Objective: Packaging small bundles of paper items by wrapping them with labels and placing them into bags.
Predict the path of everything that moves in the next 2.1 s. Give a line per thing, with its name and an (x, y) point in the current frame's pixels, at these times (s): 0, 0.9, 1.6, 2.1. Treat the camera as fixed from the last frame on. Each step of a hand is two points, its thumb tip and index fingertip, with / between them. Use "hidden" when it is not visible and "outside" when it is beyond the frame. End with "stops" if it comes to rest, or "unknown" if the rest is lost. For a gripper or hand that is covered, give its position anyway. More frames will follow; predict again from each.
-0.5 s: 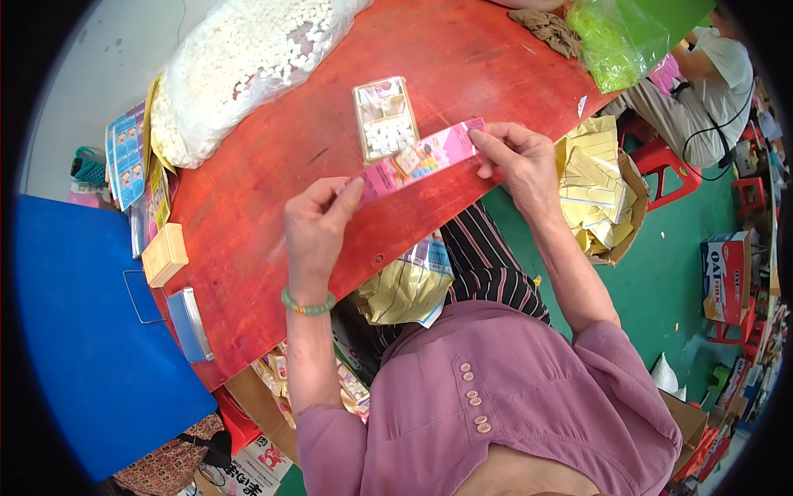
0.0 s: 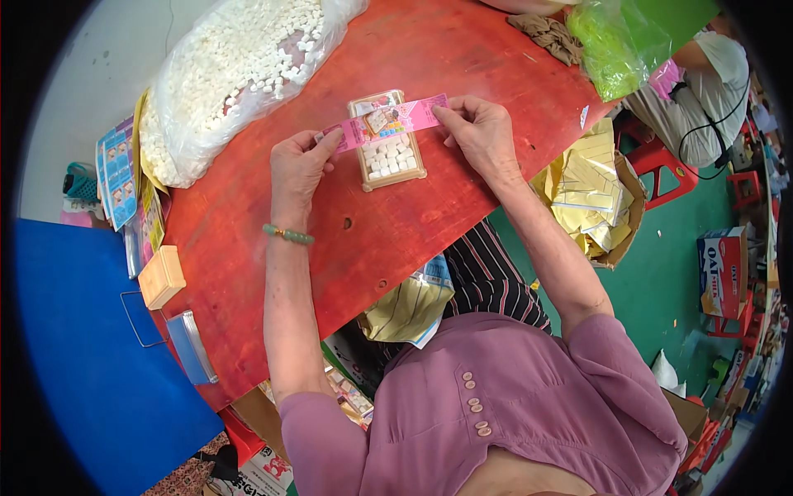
left hand: (339, 132)/(338, 142) (353, 131)/(345, 141) (365, 130)/(343, 148) (369, 129)/(340, 151)

